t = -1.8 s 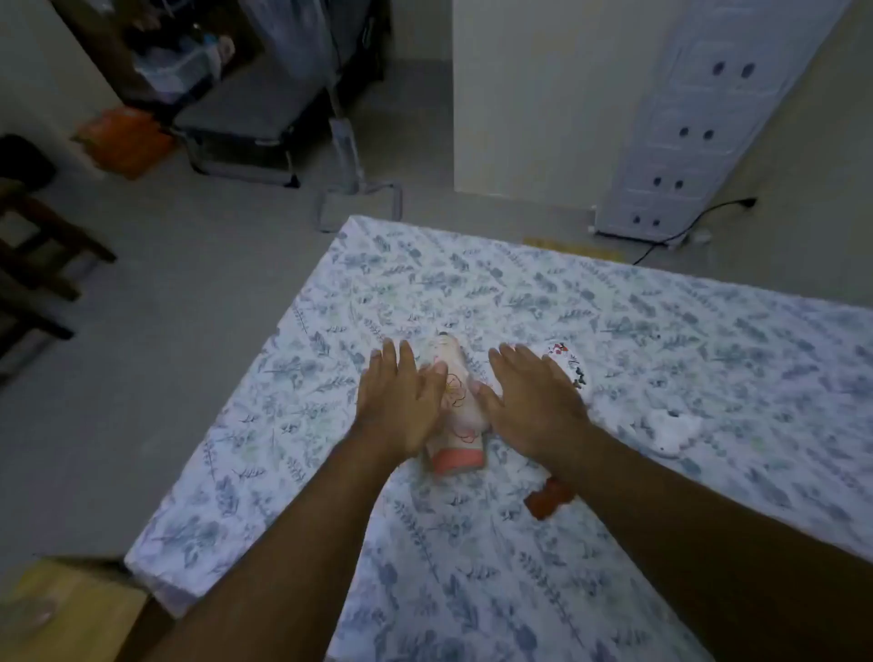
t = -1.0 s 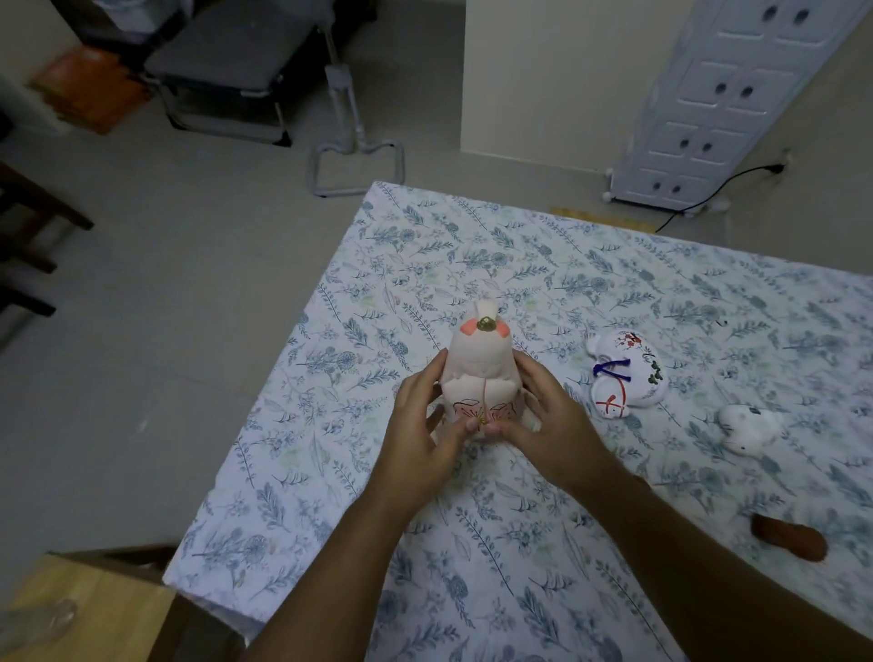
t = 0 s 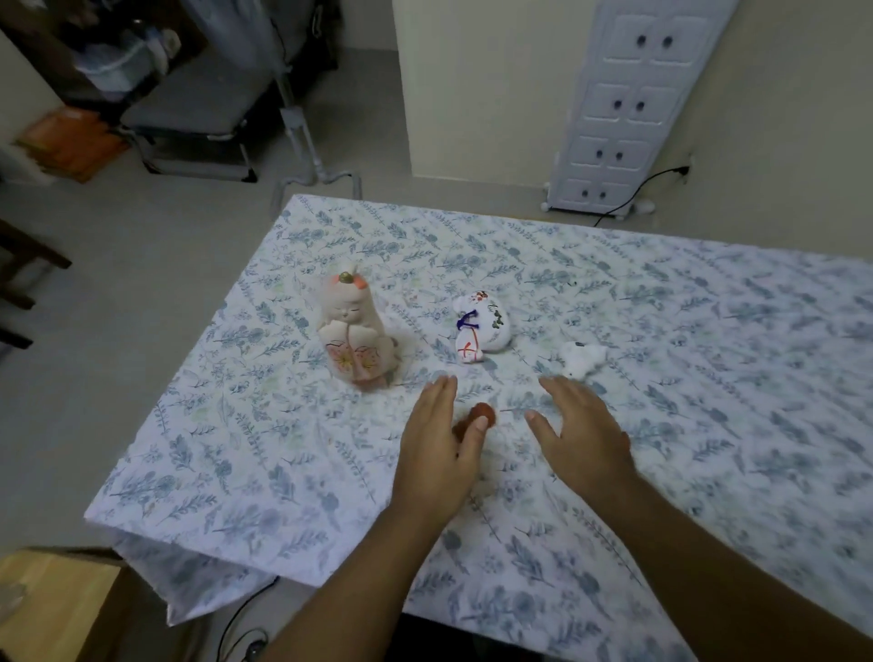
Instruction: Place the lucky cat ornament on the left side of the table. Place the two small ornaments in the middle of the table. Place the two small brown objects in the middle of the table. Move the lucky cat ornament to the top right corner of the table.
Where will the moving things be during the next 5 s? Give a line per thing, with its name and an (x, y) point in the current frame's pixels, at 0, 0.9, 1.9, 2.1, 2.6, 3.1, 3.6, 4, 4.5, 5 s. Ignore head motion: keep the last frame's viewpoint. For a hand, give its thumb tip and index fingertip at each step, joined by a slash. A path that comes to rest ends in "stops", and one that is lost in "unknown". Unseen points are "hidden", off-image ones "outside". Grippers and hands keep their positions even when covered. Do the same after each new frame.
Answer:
tall cream lucky cat figurine: (355, 330) (355, 330) (355, 330) (355, 330) (355, 330) (355, 330) (355, 330) (355, 330) (353, 324) (595, 264)
white ornament with purple ribbon: (480, 325) (502, 311) (511, 313) stops
small white animal ornament: (582, 359) (561, 347) (561, 339) stops
small brown wooden figure: (476, 419) (476, 419) (476, 419) (473, 424) (492, 408) (496, 401) stops
small brown wooden figure: (587, 432) (587, 432) (587, 432) (604, 437) (580, 414) (565, 410) stops
left hand: (481, 415)/(451, 375) (508, 322)/(487, 298) (491, 400)/(468, 370) (491, 432)/(474, 418) (500, 418)/(494, 396) (519, 416)/(506, 398) (516, 428)/(491, 391) (405, 408)/(372, 372) (337, 337)/(323, 295) (567, 261)/(570, 219)
right hand: (530, 410)/(544, 378) (540, 352)/(563, 324) (584, 400)/(600, 385) (586, 432)/(613, 429) (558, 437)/(577, 390) (551, 434)/(559, 388) (538, 437)/(557, 391) (450, 407)/(459, 366) (355, 363)/(358, 305) (570, 302)/(627, 224)

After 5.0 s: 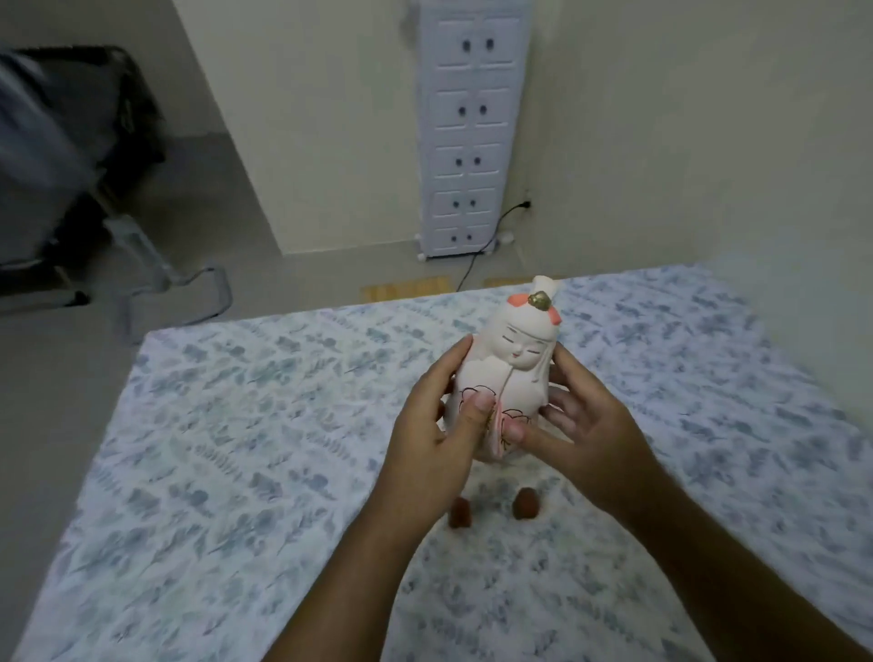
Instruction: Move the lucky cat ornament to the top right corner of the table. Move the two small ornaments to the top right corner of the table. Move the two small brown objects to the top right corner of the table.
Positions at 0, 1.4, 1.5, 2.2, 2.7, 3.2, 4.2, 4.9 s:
tall cream lucky cat figurine: (507, 369) (767, 285) stops
white ornament with purple ribbon: (430, 405) (430, 405) (430, 405) (430, 405) (527, 379) (760, 358) (759, 354) (768, 357)
small white animal ornament: (486, 416) (486, 416) (486, 416) (486, 416) (571, 390) (783, 392) (783, 402) (789, 403)
left hand: (487, 391)/(474, 342) (739, 266)/(730, 255) (698, 285)/(681, 276) (463, 409)/(414, 378) (546, 391)/(550, 365) (751, 365)/(763, 345) (769, 368)/(736, 334) (504, 520)/(480, 470)
right hand: (502, 426)/(528, 335) (753, 308)/(790, 296) (741, 327)/(765, 315) (488, 442)/(476, 388) (568, 411)/(579, 374) (758, 400)/(786, 382) (753, 408)/(790, 387) (551, 531)/(548, 469)

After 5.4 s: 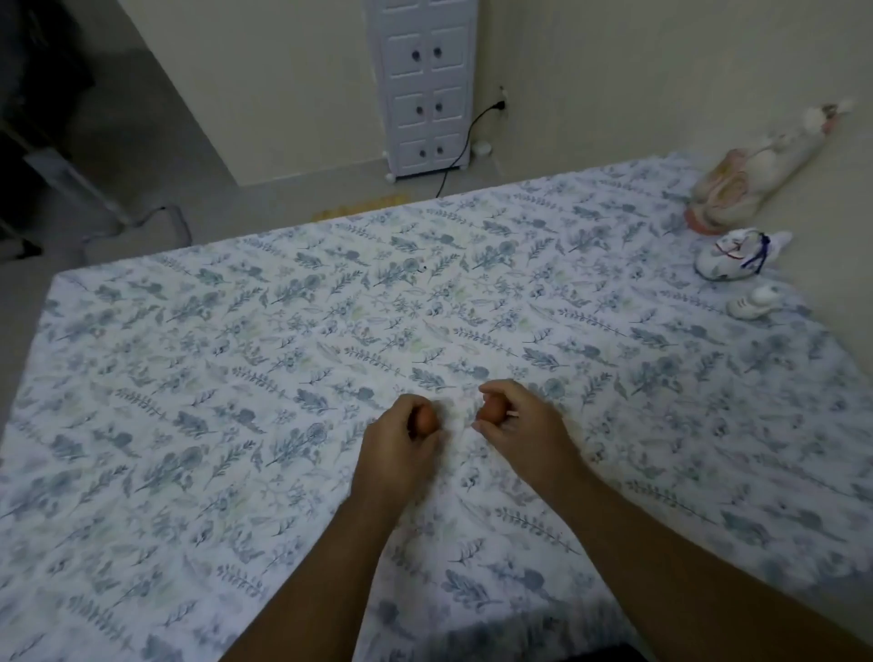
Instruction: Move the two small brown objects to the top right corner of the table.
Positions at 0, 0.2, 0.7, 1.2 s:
small brown wooden figure: (424, 420) (520, 399) (721, 374) (718, 377)
small brown wooden figure: (492, 408) (624, 393) (829, 386) (819, 400)
left hand: (439, 436)/(433, 421) (552, 404)/(564, 391) (804, 363)/(807, 330) (806, 366)/(804, 328)
right hand: (478, 431)/(480, 397) (606, 410)/(620, 379) (811, 382)/(833, 365) (804, 394)/(824, 388)

